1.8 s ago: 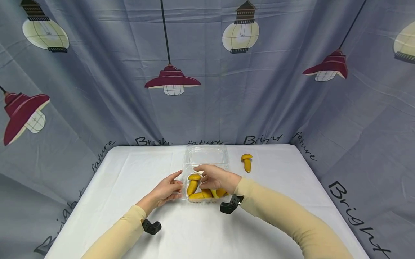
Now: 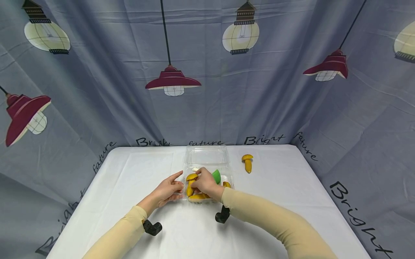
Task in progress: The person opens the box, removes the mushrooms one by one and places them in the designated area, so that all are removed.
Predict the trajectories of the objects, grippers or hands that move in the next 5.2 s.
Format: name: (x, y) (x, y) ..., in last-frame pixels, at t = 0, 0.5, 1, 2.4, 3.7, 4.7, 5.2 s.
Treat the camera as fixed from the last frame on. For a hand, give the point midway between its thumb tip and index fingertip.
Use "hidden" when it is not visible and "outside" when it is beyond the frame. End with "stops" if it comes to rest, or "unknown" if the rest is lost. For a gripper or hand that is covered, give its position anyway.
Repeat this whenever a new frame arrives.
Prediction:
orange-brown toy mushroom: (191, 183) (191, 183) (193, 177) (259, 149) (263, 162) stops
right hand: (196, 181) (195, 180) (197, 175) (266, 146) (270, 159) (276, 160) (274, 150)

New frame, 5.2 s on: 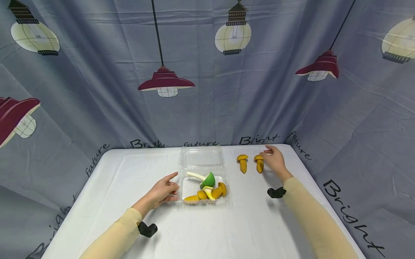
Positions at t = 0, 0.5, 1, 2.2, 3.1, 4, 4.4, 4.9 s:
orange-brown toy mushroom: (219, 191) (219, 191) (219, 191) (218, 190) (218, 188) (218, 182) (225, 174) (242, 164)
right hand: (269, 150) (235, 160) (224, 180) (223, 192) (221, 183) (221, 173) (229, 166) (247, 156)

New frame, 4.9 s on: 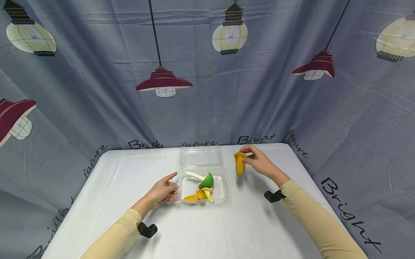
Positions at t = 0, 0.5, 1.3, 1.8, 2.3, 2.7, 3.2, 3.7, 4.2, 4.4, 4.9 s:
orange-brown toy mushroom: (240, 163) (253, 160) (272, 160) (273, 162) (272, 162) (271, 162) (272, 162) stops
right hand: (245, 156) (259, 152) (278, 154) (279, 155) (278, 155) (279, 155) (282, 154) (284, 149) (274, 145) (265, 144) (241, 150)

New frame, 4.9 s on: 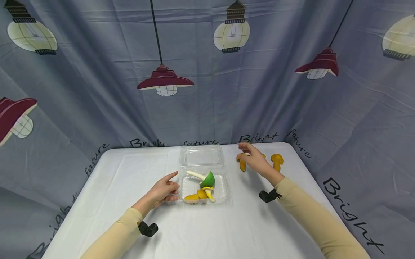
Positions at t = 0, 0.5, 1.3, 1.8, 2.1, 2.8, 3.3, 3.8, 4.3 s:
green-capped toy mushroom with white stem: (205, 178) (205, 178) (205, 178) (204, 178) (205, 178) (204, 178) (206, 173) (217, 163) (235, 156)
right hand: (242, 150) (225, 161) (215, 173) (214, 176) (213, 177) (212, 177) (213, 171) (225, 160) (245, 153)

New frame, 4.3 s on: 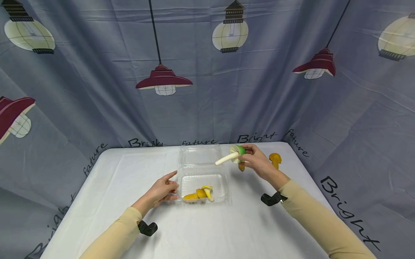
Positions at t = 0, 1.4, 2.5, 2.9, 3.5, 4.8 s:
green-capped toy mushroom with white stem: (233, 155) (248, 184) (246, 183) (249, 181) (253, 179) (245, 181)
right hand: (243, 152) (253, 178) (249, 174) (250, 173) (253, 172) (255, 175)

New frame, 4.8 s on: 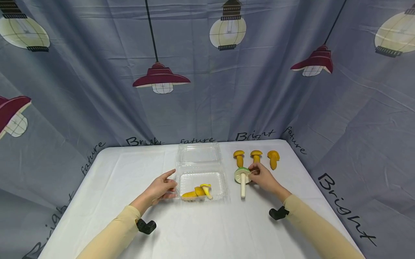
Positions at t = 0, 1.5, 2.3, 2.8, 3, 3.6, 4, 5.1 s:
small yellow toy mushroom with pale stem: (206, 190) (206, 190) (206, 190) (206, 190) (206, 190) (206, 191) (206, 190) (209, 180)
right hand: (253, 172) (258, 159) (223, 168) (211, 180) (210, 183) (211, 187) (211, 188) (214, 178)

